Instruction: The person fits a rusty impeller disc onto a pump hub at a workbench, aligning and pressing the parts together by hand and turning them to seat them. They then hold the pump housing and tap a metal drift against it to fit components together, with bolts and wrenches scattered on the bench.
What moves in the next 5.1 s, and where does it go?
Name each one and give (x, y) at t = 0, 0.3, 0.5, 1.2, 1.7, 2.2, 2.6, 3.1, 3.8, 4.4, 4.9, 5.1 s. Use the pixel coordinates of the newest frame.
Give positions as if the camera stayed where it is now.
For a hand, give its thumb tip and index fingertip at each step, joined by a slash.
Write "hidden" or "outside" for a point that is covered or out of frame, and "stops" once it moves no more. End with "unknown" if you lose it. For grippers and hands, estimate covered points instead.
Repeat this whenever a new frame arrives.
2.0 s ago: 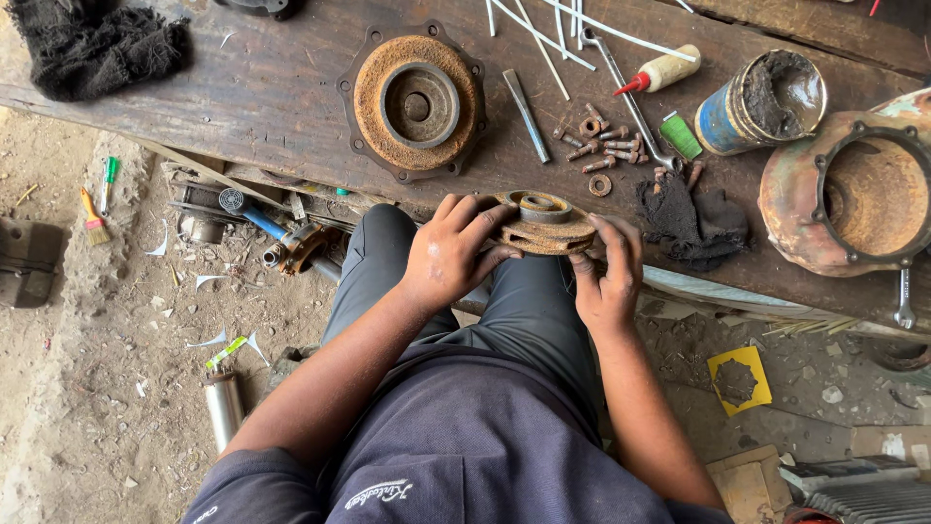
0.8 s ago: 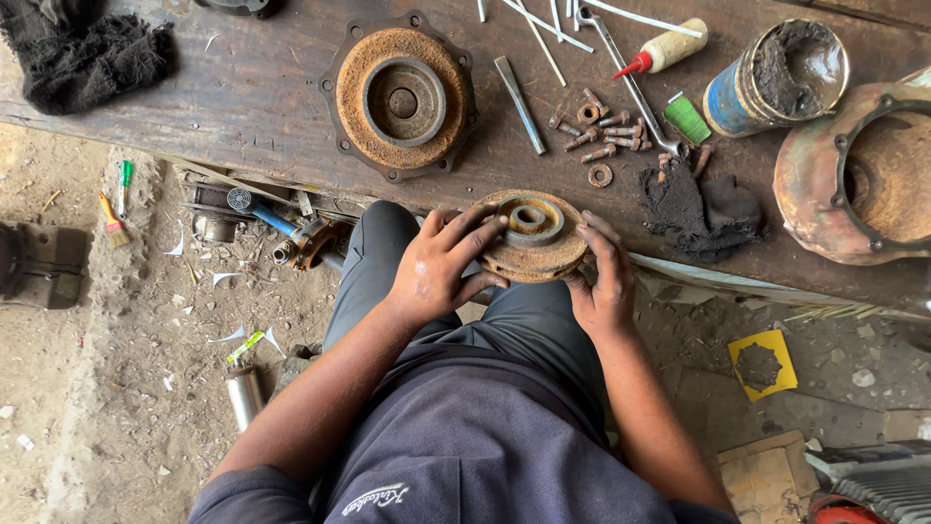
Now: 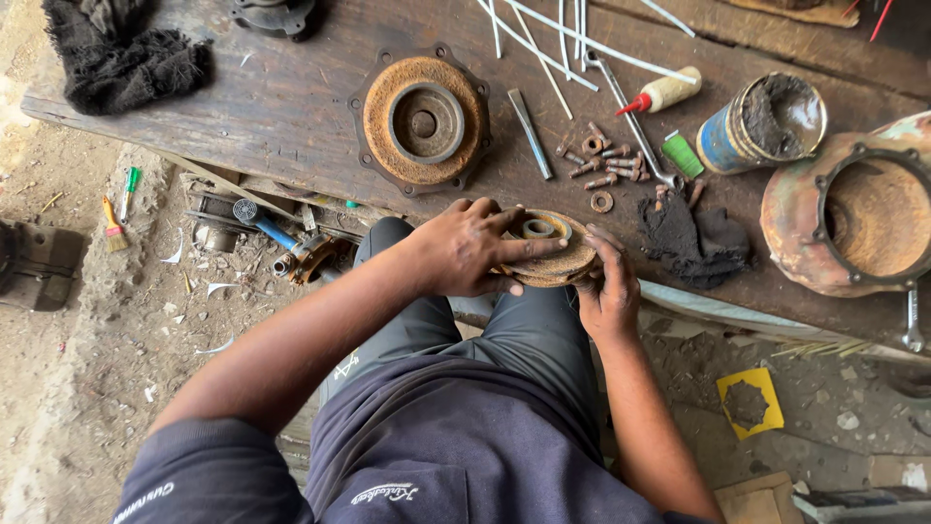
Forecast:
rusty impeller disc: (545, 246) (541, 246) (530, 248) (501, 236) (494, 237) (492, 241) (401, 261) (279, 160) (246, 116) (237, 121) stops
rusty pump cover with hub and bolt lugs: (422, 121) (422, 121) (422, 121) (422, 121) (422, 121) (422, 121) (422, 121) (422, 121) (422, 121) (429, 116) (439, 154) (438, 155)
left hand: (521, 295)/(566, 243) (510, 313)/(535, 199) (511, 313)/(501, 195) (489, 295)/(470, 219) (486, 293)/(467, 221) (481, 287)/(466, 234) (358, 251)/(366, 259) (215, 140)/(256, 182) (245, 142)/(264, 151) (406, 57)/(369, 53) (403, 116)/(382, 106) (387, 118)/(386, 116)
right hand: (569, 272)/(591, 235) (568, 270)/(591, 233) (560, 276)/(585, 234) (524, 259)/(546, 209) (517, 267)/(540, 212) (515, 272)/(548, 209) (451, 243)/(452, 221) (343, 198)/(343, 167) (549, 274)/(549, 265) (545, 237)/(555, 226) (656, 230)/(685, 207) (654, 232)/(677, 206)

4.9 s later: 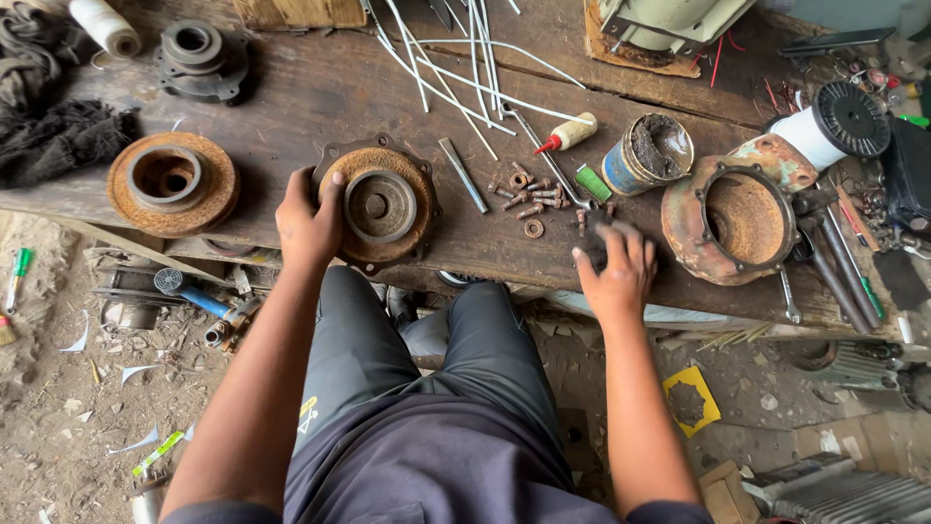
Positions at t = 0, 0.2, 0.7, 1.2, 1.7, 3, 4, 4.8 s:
small green sandpaper piece: (592, 183) (592, 183) (597, 188) (508, 211) (359, 247) (451, 224) hidden hidden
left hand: (336, 172)/(314, 164) (320, 175)/(318, 174) (318, 187)/(318, 191) (329, 198)/(325, 202) (336, 187)/(323, 197) (357, 160)/(350, 167) (405, 143)/(370, 139) (400, 137)/(358, 140)
right hand: (576, 252)/(597, 230) (575, 255)/(590, 230) (607, 207)/(611, 186) (538, 222)/(530, 213) (414, 266)/(395, 251) (481, 231)/(477, 213) (420, 230)/(415, 226) (409, 212)/(407, 203)

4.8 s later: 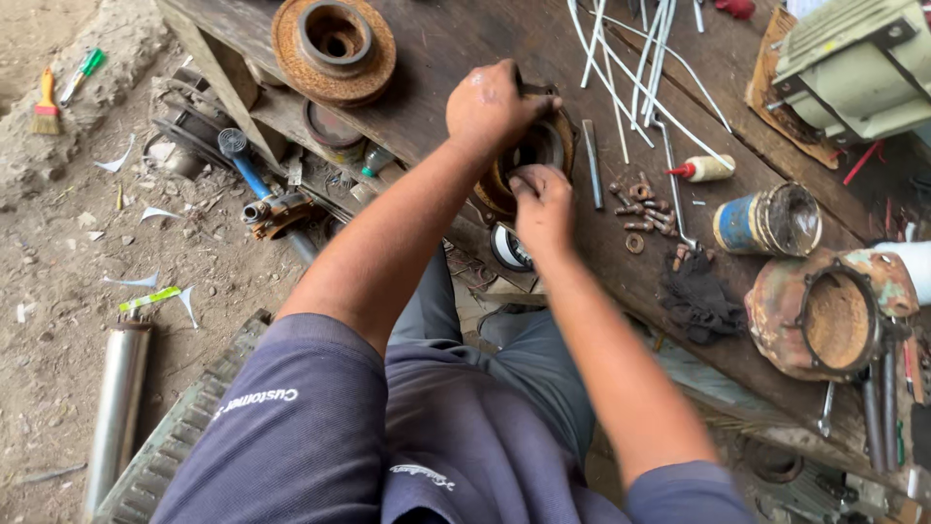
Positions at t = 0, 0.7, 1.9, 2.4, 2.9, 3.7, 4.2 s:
rusty pump cover with hub and bolt lugs: (527, 153) (523, 153) (576, 158) (578, 177) (572, 181) (590, 187) (589, 180)
small green sandpaper piece: hidden hidden (573, 227) (536, 242) (530, 251) (544, 249) (536, 238)
left hand: (555, 102)/(508, 87) (553, 102)/(502, 86) (605, 147)/(578, 109) (591, 171)/(568, 134) (577, 181)/(556, 144) (610, 189)/(589, 151) (606, 188)/(583, 145)
right hand: (521, 178)/(523, 169) (521, 176)/(523, 174) (577, 235)/(570, 213) (523, 234)/(530, 223) (515, 239)/(516, 230) (532, 238)/(535, 230) (530, 229)/(530, 224)

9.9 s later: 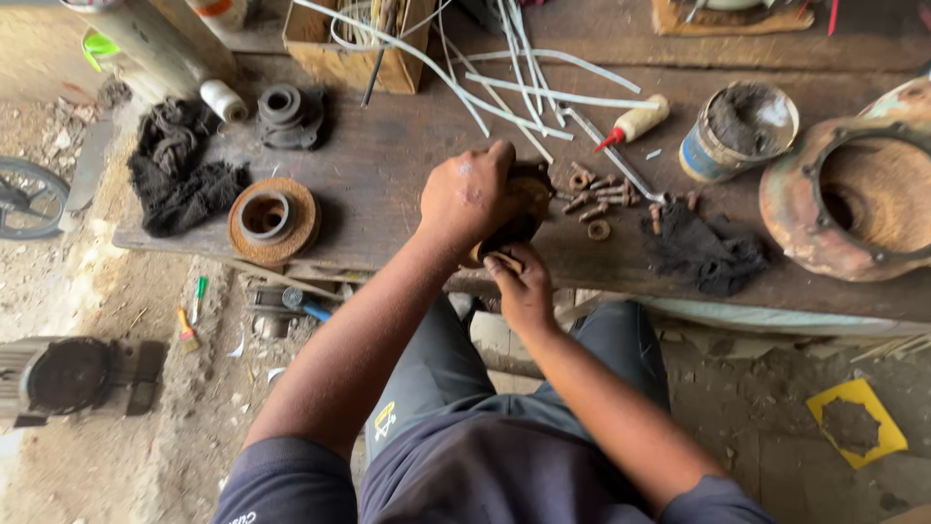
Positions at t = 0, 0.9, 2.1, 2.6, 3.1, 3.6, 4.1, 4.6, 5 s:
rusty pump cover with hub and bolt lugs: (518, 204) (519, 205) (513, 205) (518, 203) (516, 205) (517, 204) (515, 206) (518, 211) (534, 220)
left hand: (532, 195)/(501, 170) (536, 193)/(505, 165) (530, 191)/(497, 162) (539, 192)/(500, 168) (536, 190)/(500, 164) (535, 190)/(503, 162) (532, 190)/(495, 163) (543, 204)/(515, 160) (531, 227)/(498, 203)

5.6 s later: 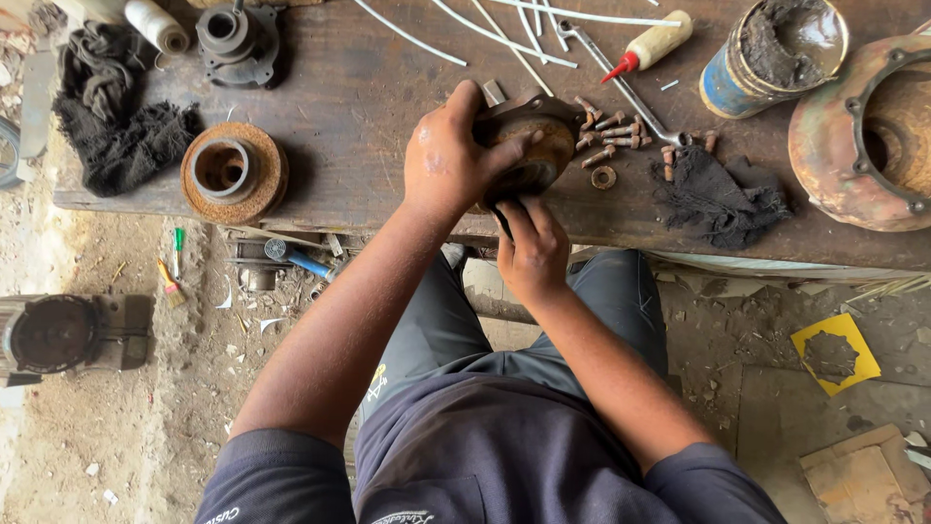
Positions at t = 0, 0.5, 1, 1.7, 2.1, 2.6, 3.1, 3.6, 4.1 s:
small green sandpaper piece: (502, 223) (511, 214) (515, 207) (498, 206) (506, 205) (507, 209) (539, 206) (526, 209) (515, 211)
right hand: (497, 218)/(497, 204) (505, 206)/(505, 198) (503, 200)/(499, 192) (501, 205)/(496, 198) (492, 203)/(494, 195) (495, 206)/(493, 198) (541, 208)/(541, 194) (508, 221)/(499, 206) (519, 198)/(523, 186)

